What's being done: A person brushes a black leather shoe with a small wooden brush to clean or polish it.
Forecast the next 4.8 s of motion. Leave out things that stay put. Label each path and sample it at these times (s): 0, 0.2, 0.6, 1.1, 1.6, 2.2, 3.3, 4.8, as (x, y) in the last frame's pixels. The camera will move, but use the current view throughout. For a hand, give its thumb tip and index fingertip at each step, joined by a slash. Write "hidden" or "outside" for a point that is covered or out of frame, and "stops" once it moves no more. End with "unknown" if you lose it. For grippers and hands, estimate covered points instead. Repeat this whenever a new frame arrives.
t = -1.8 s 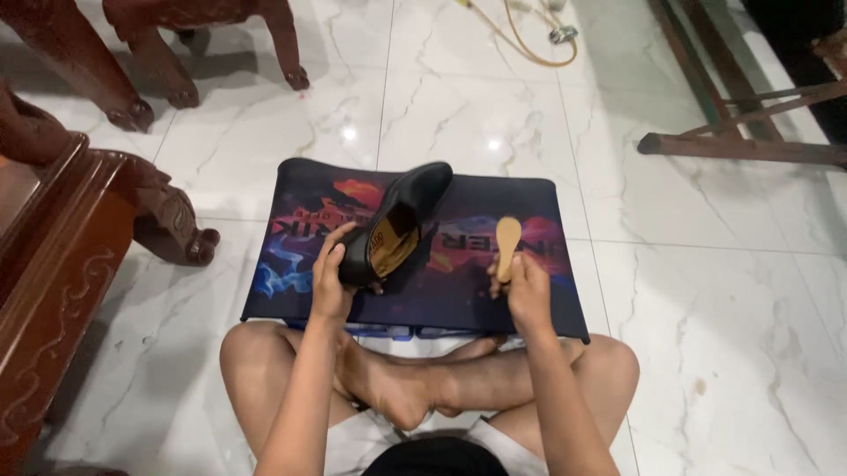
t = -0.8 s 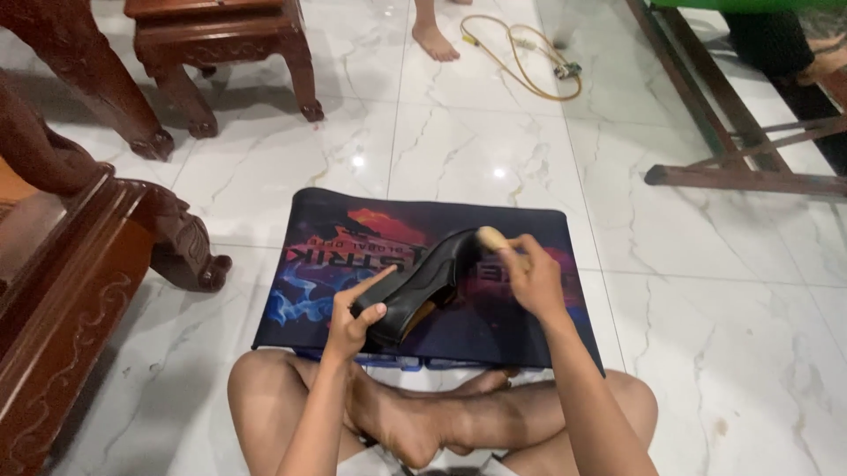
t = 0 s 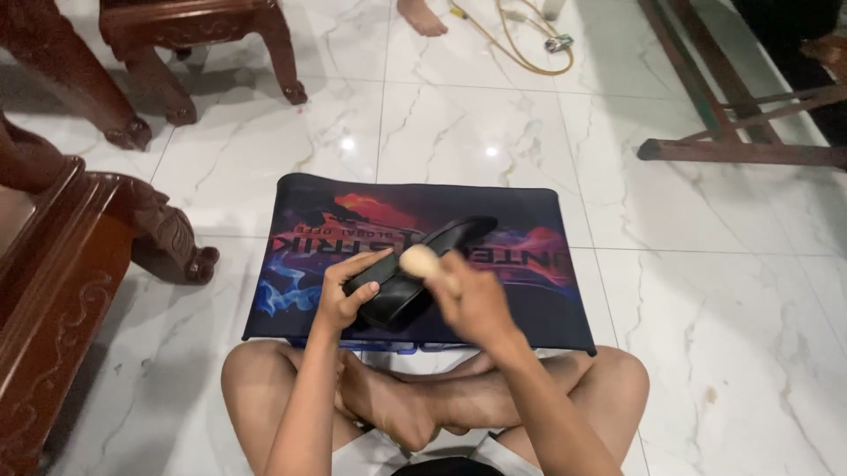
black leather shoe: (413, 280) (422, 265) (415, 281) (410, 279) (414, 281) (423, 284) (426, 267) (387, 211)
small wooden brush: (427, 267) (405, 285) (448, 265) (430, 287) (435, 280) (464, 261) (478, 225) (434, 176)
left hand: (381, 285)/(393, 254) (384, 292)/(393, 259) (387, 295)/(396, 263) (384, 294)/(394, 264) (388, 295)/(396, 262) (388, 295)/(399, 263) (384, 285)/(394, 243) (384, 150)/(385, 126)
right hand: (433, 282)/(441, 272) (408, 307)/(420, 294) (449, 283)/(459, 275) (440, 302)/(442, 290) (438, 302)/(443, 283) (469, 280)/(475, 272) (478, 238)/(486, 234) (437, 187)/(440, 185)

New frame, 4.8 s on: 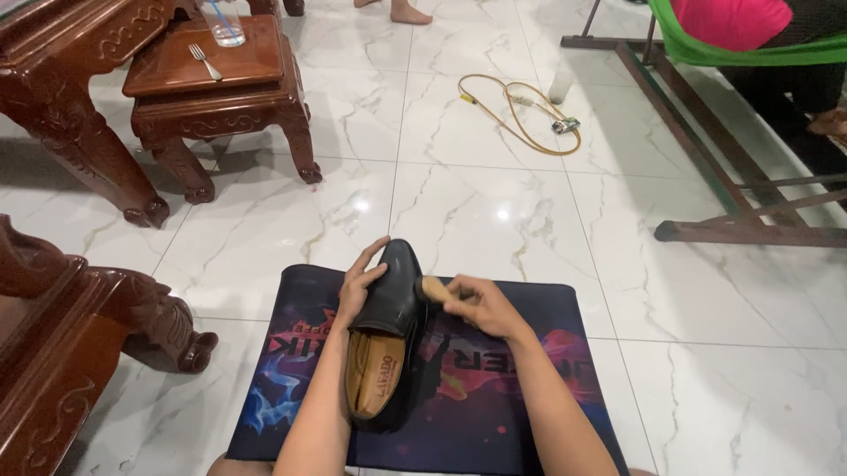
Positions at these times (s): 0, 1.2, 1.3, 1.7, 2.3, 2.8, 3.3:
black leather shoe: (386, 333) (374, 314) (376, 312) (376, 315) (379, 319) stops
small wooden brush: (439, 292) (422, 309) (424, 326) (424, 345) (423, 313) (424, 319) (427, 331)
left hand: (384, 263)/(386, 236) (341, 254)/(348, 242) (344, 253)/(350, 241) (345, 255)/(352, 245) (354, 259)/(360, 247) (355, 262)/(362, 249) (363, 259)/(372, 254)
right hand: (444, 305)/(446, 302) (426, 323)/(429, 314) (431, 339)/(433, 328) (429, 353)/(425, 339) (426, 327)/(427, 317) (427, 331)/(429, 321) (434, 344)/(432, 332)

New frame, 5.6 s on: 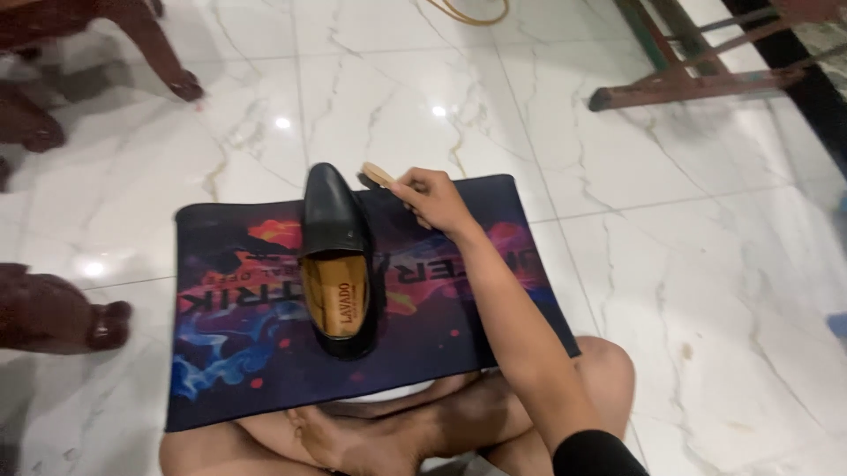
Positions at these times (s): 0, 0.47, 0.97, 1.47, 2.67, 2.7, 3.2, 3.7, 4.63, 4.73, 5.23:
small wooden brush: (381, 178) (376, 180) (368, 187) (356, 198) (344, 213) (343, 215) (341, 227) (342, 211) (345, 220) (344, 217) (339, 195)
right hand: (393, 186)/(393, 190) (391, 187)/(391, 192) (381, 194)/(379, 197) (370, 206)/(362, 197) (356, 220)/(349, 211) (356, 223)/(347, 214) (357, 230)/(344, 220) (359, 217)/(347, 209) (364, 221)/(351, 210) (365, 224)/(351, 214) (359, 201)/(361, 212)

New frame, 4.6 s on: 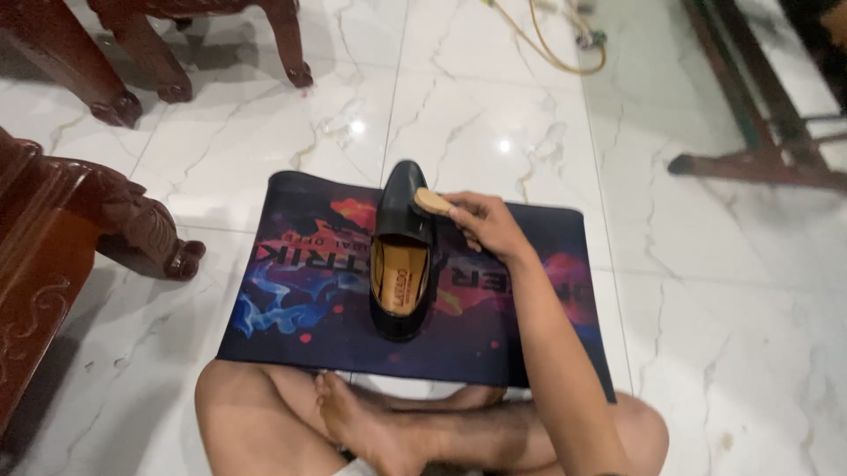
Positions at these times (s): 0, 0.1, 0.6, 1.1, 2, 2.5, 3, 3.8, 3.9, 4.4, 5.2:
black leather shoe: (402, 249) (402, 249) (402, 249) (425, 238) (402, 245) stops
small wooden brush: (437, 204) (436, 200) (435, 181) (447, 159) (446, 178) (443, 186) (453, 176) (460, 160) (442, 196) (452, 175) (457, 164)
left hand: (346, 458)/(343, 464) (357, 400)/(352, 411) (381, 152)/(376, 178) (411, 166)/(422, 160) (403, 164)/(419, 181) (411, 158)/(428, 178) (416, 162)/(433, 183) (412, 167)/(432, 180) (407, 169)/(424, 175) (415, 165)/(434, 172) (415, 165)/(428, 173)
right hand: (453, 207)/(443, 196) (453, 210)/(442, 200) (452, 190)/(451, 200) (458, 172)/(451, 164) (464, 182)/(462, 187) (462, 182)/(460, 185) (463, 184)/(457, 184) (469, 172)/(466, 190) (458, 186)/(460, 202) (464, 178)/(463, 194) (469, 169)/(466, 186)

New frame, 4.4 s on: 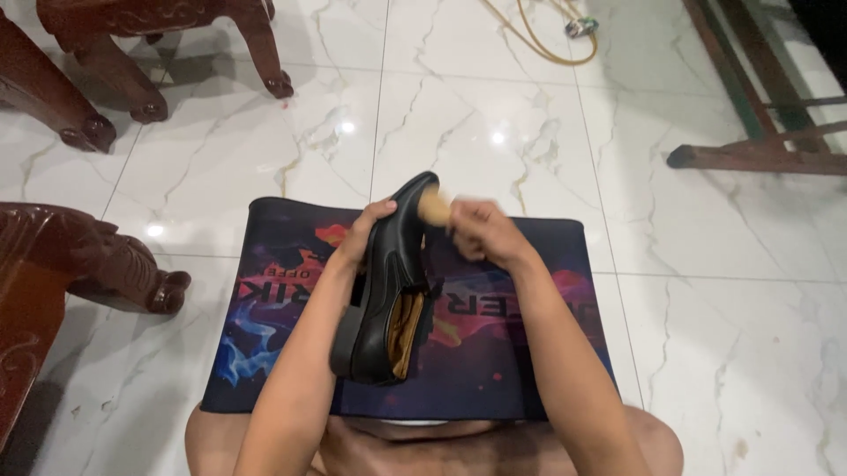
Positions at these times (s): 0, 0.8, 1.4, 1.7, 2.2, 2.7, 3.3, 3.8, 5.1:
small wooden brush: (439, 209) (445, 197) (435, 219) (436, 217) (437, 215) (433, 217) (440, 200) (432, 225) (439, 209)

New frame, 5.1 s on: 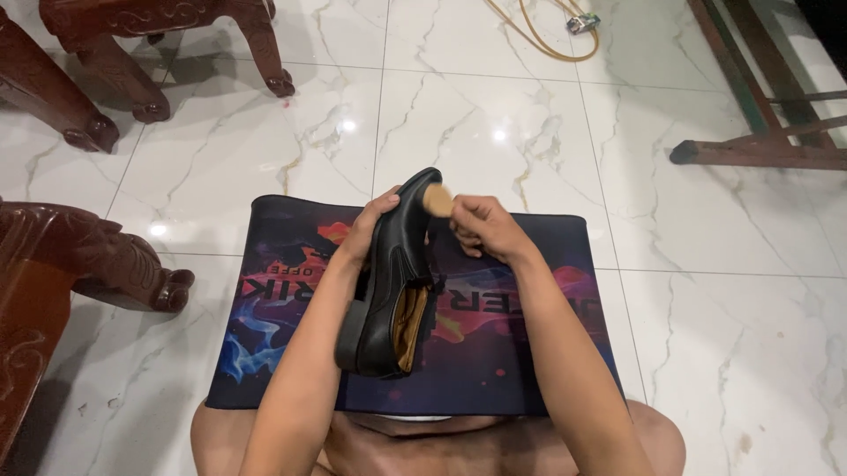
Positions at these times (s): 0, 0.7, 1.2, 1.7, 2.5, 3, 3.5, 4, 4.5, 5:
right hand: (454, 203)/(456, 226) (458, 198)/(457, 220) (452, 205)/(454, 224) (451, 210)/(456, 227) (451, 212)/(454, 226) (460, 198)/(458, 216) (455, 202)/(457, 222) (452, 206)/(454, 227) (460, 201)/(454, 207) (459, 200)/(449, 205)

